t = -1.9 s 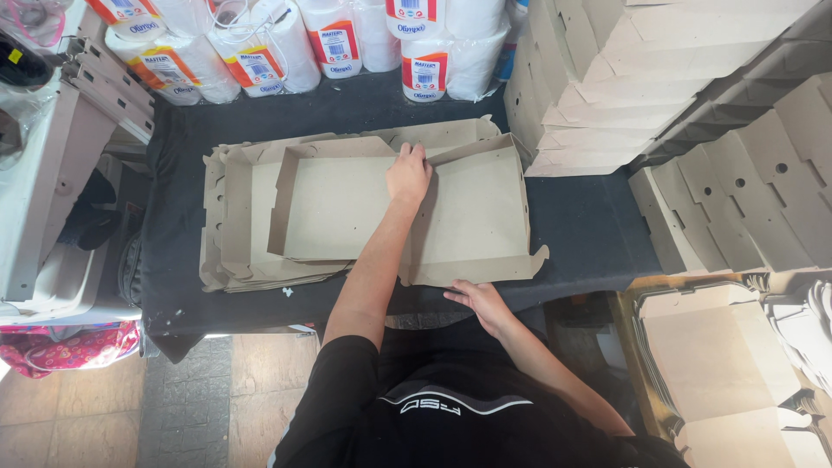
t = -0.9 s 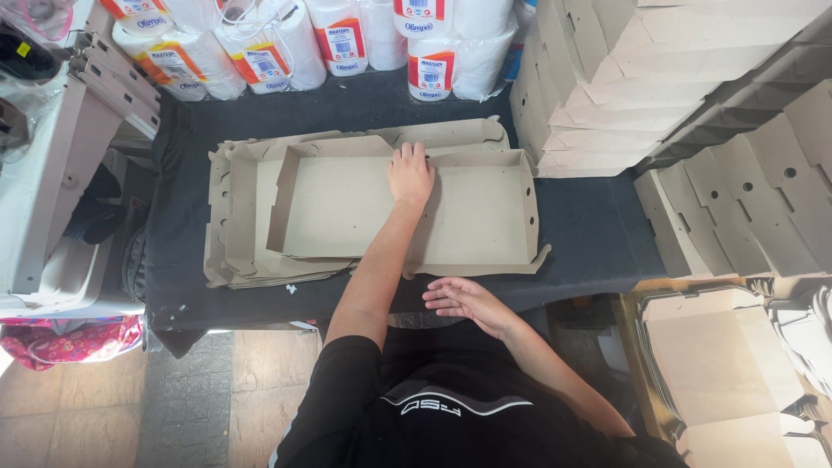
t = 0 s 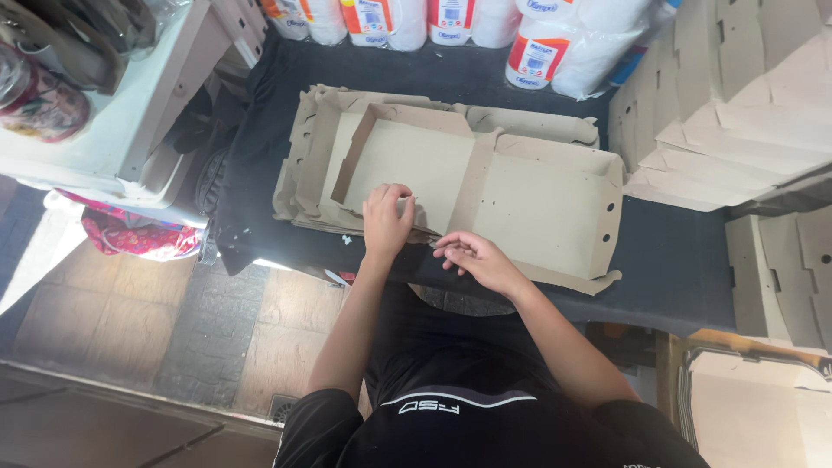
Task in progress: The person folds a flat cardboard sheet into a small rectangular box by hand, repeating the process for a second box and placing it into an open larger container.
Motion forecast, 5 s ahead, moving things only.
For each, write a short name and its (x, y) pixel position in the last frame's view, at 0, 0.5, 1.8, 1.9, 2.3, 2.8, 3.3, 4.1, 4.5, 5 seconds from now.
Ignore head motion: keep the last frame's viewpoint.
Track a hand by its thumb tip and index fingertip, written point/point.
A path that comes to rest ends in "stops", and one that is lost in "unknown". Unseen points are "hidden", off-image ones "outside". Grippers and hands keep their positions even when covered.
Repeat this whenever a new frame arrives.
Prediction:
left hand: (415, 202)/(411, 202) (371, 222)/(324, 199) (371, 224)/(332, 198) (373, 223)/(337, 197) (372, 222)/(341, 193) (372, 163)/(360, 144) (387, 126)/(387, 106) (393, 117)/(386, 108) (385, 120)/(368, 99) (392, 143)/(374, 124)
right hand: (447, 253)/(436, 243) (359, 213)/(356, 206) (345, 205)/(347, 200) (344, 206)/(349, 204) (342, 209)/(346, 202) (401, 191)/(406, 186) (408, 201)/(409, 185) stops

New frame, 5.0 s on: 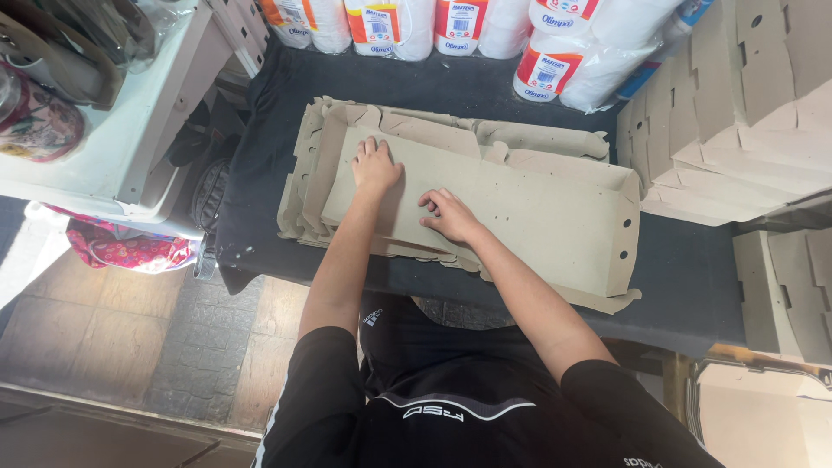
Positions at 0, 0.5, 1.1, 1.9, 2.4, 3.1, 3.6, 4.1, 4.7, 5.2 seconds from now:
brown cardboard clamshell box: (484, 211) (475, 209) (472, 209) (435, 195) (438, 191) (452, 195) stops
brown cardboard clamshell box: hidden hidden hidden hidden hidden hidden hidden outside outside (616, 149)
left hand: (401, 162)/(382, 141) (439, 214)/(427, 202) (414, 262)/(430, 243) (394, 256)/(393, 226) (401, 245)/(396, 223) (509, 260)/(514, 253) (568, 283)/(571, 276) (556, 288)/(560, 284) (551, 288)/(556, 287) (535, 280)/(544, 269)
right hand: (421, 223)/(422, 205) (427, 233)/(424, 214) (518, 307)/(508, 269) (518, 272)/(509, 246) (502, 276)/(510, 243) (648, 219)/(658, 197) unknown

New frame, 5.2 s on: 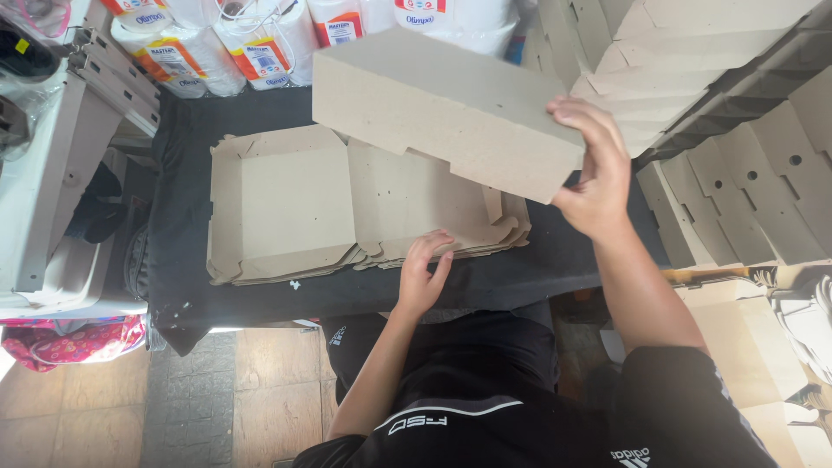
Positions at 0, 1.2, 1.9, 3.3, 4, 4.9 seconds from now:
brown cardboard clamshell box: (449, 110) (416, 199) (422, 187) (361, 214) stops
left hand: (452, 253)/(457, 241) (442, 240)/(424, 203) (374, 259)/(353, 213) (463, 288)/(465, 276) (459, 276)/(460, 268) (453, 176)/(458, 166)
right hand: (520, 171)/(558, 117) (477, 230)/(484, 183) (545, 170)/(552, 149) (478, 268)/(486, 236) (483, 261)/(482, 238) (488, 272)/(481, 249)

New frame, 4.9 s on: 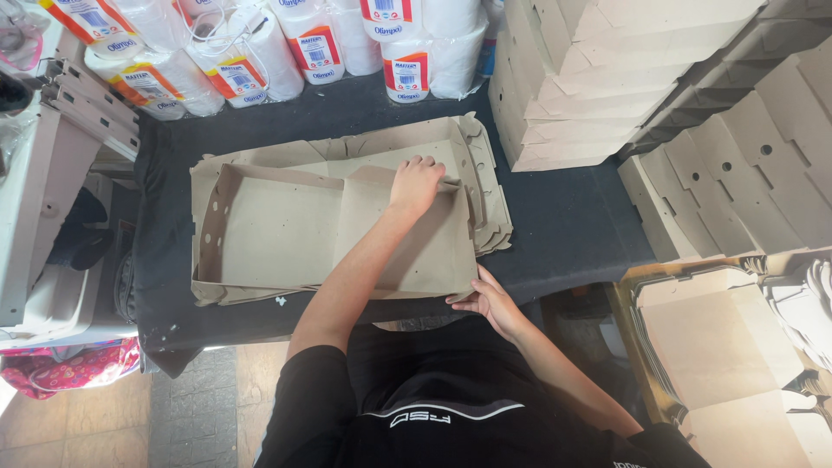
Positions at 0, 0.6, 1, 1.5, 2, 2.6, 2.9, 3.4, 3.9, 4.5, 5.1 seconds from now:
brown cardboard clamshell box: (341, 231) (341, 232) (337, 227) (339, 228) (339, 225) (331, 232) (329, 237) (329, 246) (335, 248) (341, 246) (349, 240)
left hand: (434, 186)/(439, 175) (431, 183)/(435, 180) (425, 170)/(429, 162) (425, 172)/(427, 159) (397, 206)/(398, 181) (334, 294)/(320, 278) (323, 300)/(320, 297) (334, 306)/(338, 297) (339, 300)/(343, 295) (328, 280)/(325, 275) (294, 219)/(291, 216)
right hand: (473, 280)/(465, 258) (478, 274)/(467, 254) (485, 263)/(470, 243) (491, 256)/(478, 237) (514, 236)/(478, 230) (383, 305)/(371, 270) (352, 302)/(346, 273) (346, 294)/(348, 272) (347, 301)/(342, 293) (357, 296)/(347, 300) (372, 289)/(360, 291)

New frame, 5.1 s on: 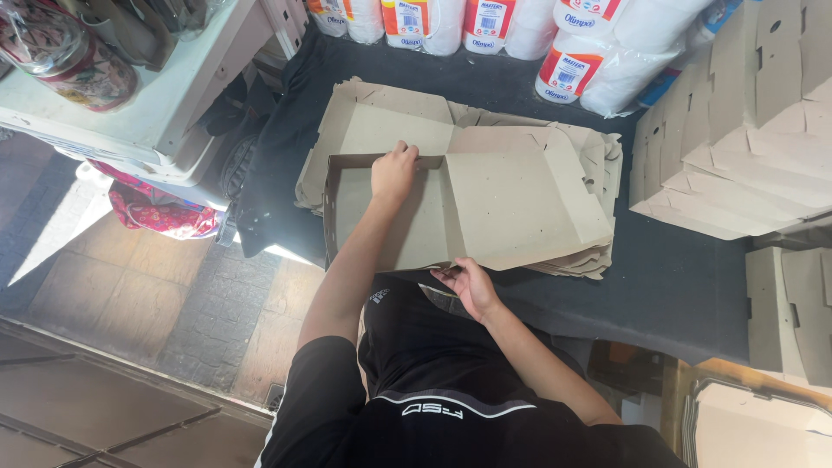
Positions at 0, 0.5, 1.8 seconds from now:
brown cardboard clamshell box: (452, 205) (457, 207) (486, 202)
left hand: (410, 166)/(409, 162) (424, 160)/(425, 162) (462, 163)/(464, 159)
right hand: (455, 259)/(442, 256) (461, 259)/(450, 252) (496, 254)/(485, 246)

